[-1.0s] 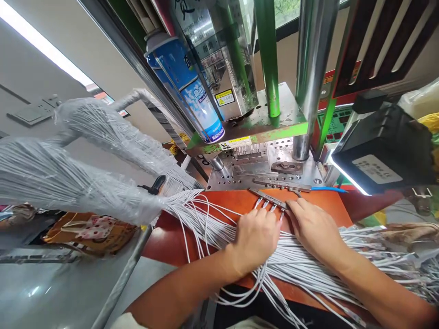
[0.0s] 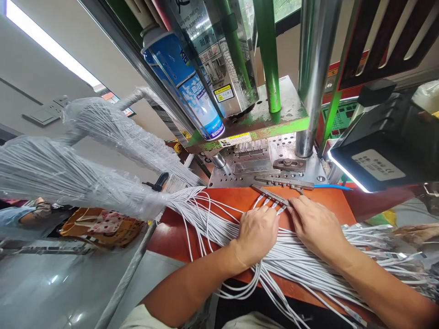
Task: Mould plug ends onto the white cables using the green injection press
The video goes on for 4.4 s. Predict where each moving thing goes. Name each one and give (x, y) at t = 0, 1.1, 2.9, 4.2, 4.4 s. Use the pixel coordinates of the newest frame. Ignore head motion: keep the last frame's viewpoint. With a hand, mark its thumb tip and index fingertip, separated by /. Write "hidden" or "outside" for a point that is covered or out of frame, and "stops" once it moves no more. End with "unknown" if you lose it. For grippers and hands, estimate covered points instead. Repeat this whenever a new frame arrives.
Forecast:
bunch of four white cables: (262, 238) (259, 239) (244, 180) (253, 184) (254, 185)
left hand: (275, 217)/(273, 222) (259, 205)/(254, 210) (236, 165)/(240, 159) (231, 159)/(234, 155) (236, 160)/(240, 153)
right hand: (290, 208)/(292, 210) (288, 211)/(290, 209) (256, 146)/(256, 147) (245, 153)/(243, 154) (247, 156)/(244, 155)

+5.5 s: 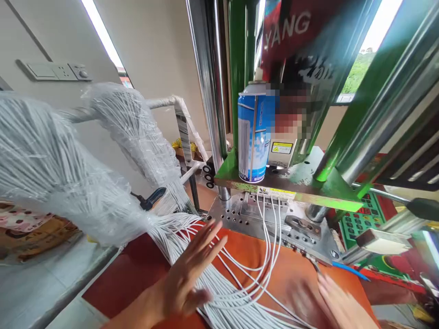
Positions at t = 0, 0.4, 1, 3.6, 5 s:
metal plug holder bar: (302, 250) (302, 250) (302, 250) (295, 246) (279, 257)
left hand: (219, 282)/(225, 242) (169, 321)/(186, 293) outside/(184, 294) (279, 255)/(277, 263) (277, 265)/(274, 278)

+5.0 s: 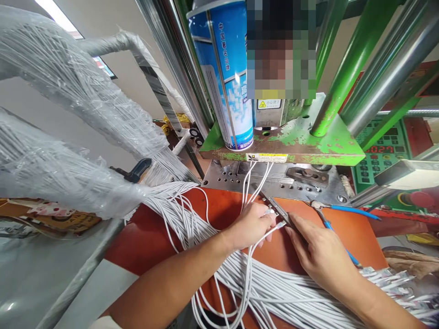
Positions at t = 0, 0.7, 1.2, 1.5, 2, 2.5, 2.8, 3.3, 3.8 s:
metal plug holder bar: (278, 209) (274, 208) (273, 208) (271, 208) (269, 209) (273, 213) (274, 215) (272, 214) (290, 231)
bunch of four white cables: (251, 247) (254, 248) (256, 247) (255, 247) (258, 247) (257, 255) (252, 264) (250, 268) (256, 254)
left hand: (277, 217)/(273, 228) (266, 205)/(264, 219) (254, 199)/(254, 212) (257, 206)/(254, 215) (258, 200)/(254, 208) (263, 214)/(257, 221) (278, 230)/(268, 233) (273, 237)/(270, 242) (267, 204)/(261, 219)
right hand: (291, 230)/(284, 219) (290, 231)/(282, 216) (294, 228)/(288, 218) (290, 232)/(284, 221) (290, 231)/(282, 220) (288, 235)/(279, 220) (288, 234)/(280, 222) (290, 236)/(280, 225) (298, 226)/(296, 226)

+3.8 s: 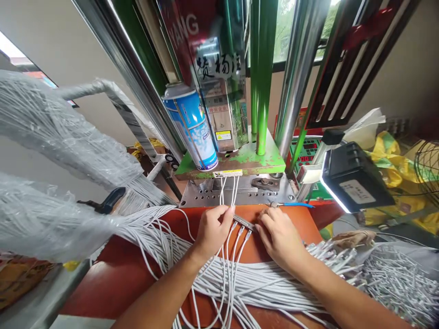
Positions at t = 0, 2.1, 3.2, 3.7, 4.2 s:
metal plug holder bar: (244, 222) (235, 223) stops
bunch of four white cables: (229, 194) (232, 194) (234, 251) (231, 247) (236, 250)
left hand: (234, 209)/(231, 223) (231, 171)/(237, 179) (240, 241)/(253, 250) (228, 237)/(241, 239) (230, 238)/(246, 226)
right hand: (261, 223)/(260, 224) (238, 153)/(241, 148) (259, 208)/(262, 217) unknown

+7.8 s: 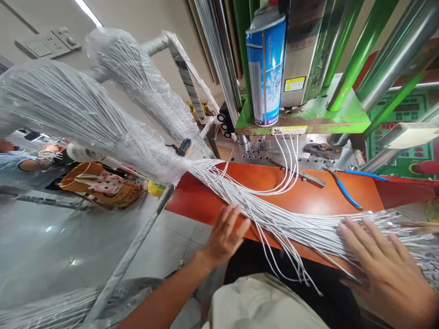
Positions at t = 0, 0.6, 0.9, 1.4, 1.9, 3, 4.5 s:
metal plug holder bar: (303, 176) (303, 176) (303, 176) (303, 176) (303, 176) (314, 187) (314, 184)
bunch of four white cables: hidden (270, 225) (286, 203) (316, 207) (359, 288) (288, 211) (286, 208)
left hand: (236, 232)/(248, 221) (276, 220)/(269, 222) (292, 204)/(288, 198) (314, 208)/(302, 215) (392, 328)/(382, 307) (318, 189)/(306, 199) (301, 172)/(294, 182)

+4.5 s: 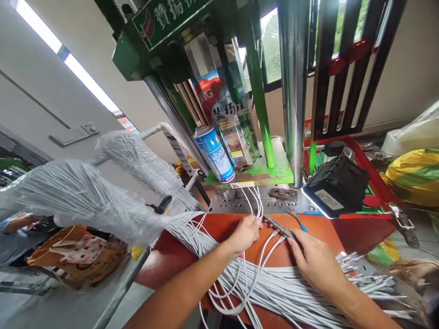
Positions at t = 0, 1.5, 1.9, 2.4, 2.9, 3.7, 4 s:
metal plug holder bar: (280, 228) (279, 229) (280, 232) (275, 232) (273, 231) (268, 231) (266, 229)
bunch of four white cables: (257, 260) (254, 259) (256, 260) (255, 266) (257, 278) (250, 286) (254, 270)
left hand: (265, 217)/(264, 228) (266, 220)/(262, 230) (264, 219)/(263, 230) (264, 221)/(262, 228) (276, 249)/(272, 252) (270, 241)/(263, 248) (249, 193)/(248, 197)
right hand: (290, 238)/(288, 240) (287, 241)/(286, 243) (286, 245)/(284, 249) (285, 245)/(284, 246) (285, 246)/(287, 250) (281, 249)/(282, 245) (281, 245)/(281, 240)

